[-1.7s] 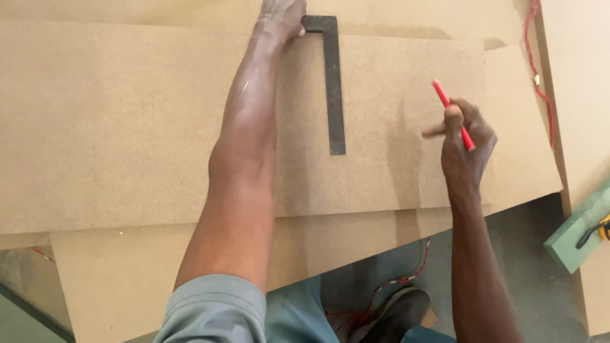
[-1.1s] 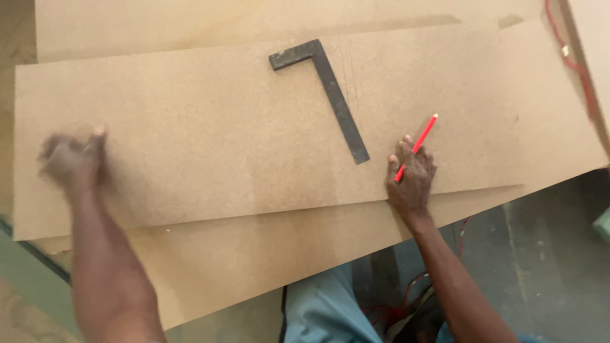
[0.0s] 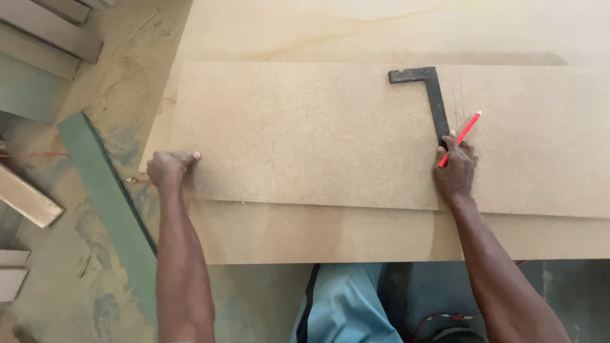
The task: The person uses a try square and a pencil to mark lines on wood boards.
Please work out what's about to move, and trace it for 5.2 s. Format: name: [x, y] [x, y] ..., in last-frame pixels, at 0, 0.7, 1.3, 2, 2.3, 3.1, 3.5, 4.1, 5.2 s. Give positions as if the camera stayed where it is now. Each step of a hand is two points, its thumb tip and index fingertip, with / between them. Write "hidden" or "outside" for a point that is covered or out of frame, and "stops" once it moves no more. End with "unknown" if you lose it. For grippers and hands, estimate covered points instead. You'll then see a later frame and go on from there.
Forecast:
black metal try square: [436, 101] [325, 137] [319, 128] [321, 126] [321, 126] [327, 130] stops
red pencil: [459, 139] [348, 174] [332, 158] [349, 167] [350, 167] [360, 165] [357, 166] [336, 177] [343, 141]
long narrow MDF board: [400, 136] [399, 156] stops
left hand: [201, 157]/[172, 166] [299, 151]/[274, 117] [304, 103]/[299, 91] [307, 101]/[307, 91] stops
right hand: [439, 149]/[445, 137] [332, 189]/[337, 173] [320, 175]/[322, 160] [327, 187]/[334, 170] [328, 187]/[336, 171] [349, 173]/[364, 153] [351, 174]/[360, 158] [337, 179]/[334, 171] [344, 137]/[341, 143]

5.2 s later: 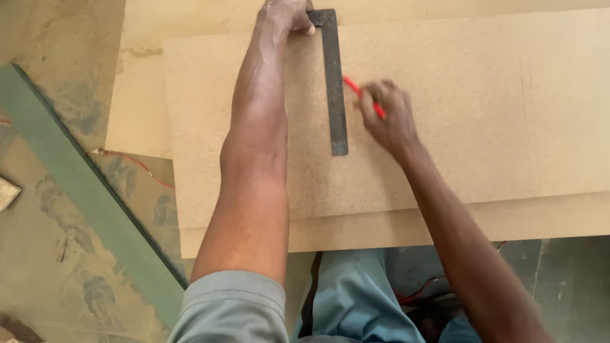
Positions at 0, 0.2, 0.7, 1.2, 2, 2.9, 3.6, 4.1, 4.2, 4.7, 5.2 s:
black metal try square: [334, 71] [333, 69] [331, 70] [334, 75] [332, 74] [331, 72] [332, 69] [332, 72] [331, 71] [334, 60] [341, 58]
red pencil: [364, 97] [379, 143] [378, 133] [371, 136] [374, 134] [377, 134] [362, 125] [351, 36] [352, 43] [362, 77] [420, 52]
left hand: [309, 38]/[309, 21] [310, 37]/[310, 20] [310, 35]/[310, 18] [309, 37]/[312, 20] [307, 35]/[310, 19] [304, 31]/[305, 11] [305, 29]/[308, 13] [305, 24]/[306, 8] [305, 24]/[306, 10] [305, 10]/outside outside
right hand: [366, 93]/[360, 99] [387, 136]/[377, 135] [379, 138]/[379, 126] [371, 139]/[370, 127] [375, 137]/[372, 126] [378, 137]/[376, 126] [365, 124]/[359, 118] [353, 32]/[347, 33] [355, 40]/[348, 45] [364, 68]/[354, 72] [406, 58]/[407, 45]

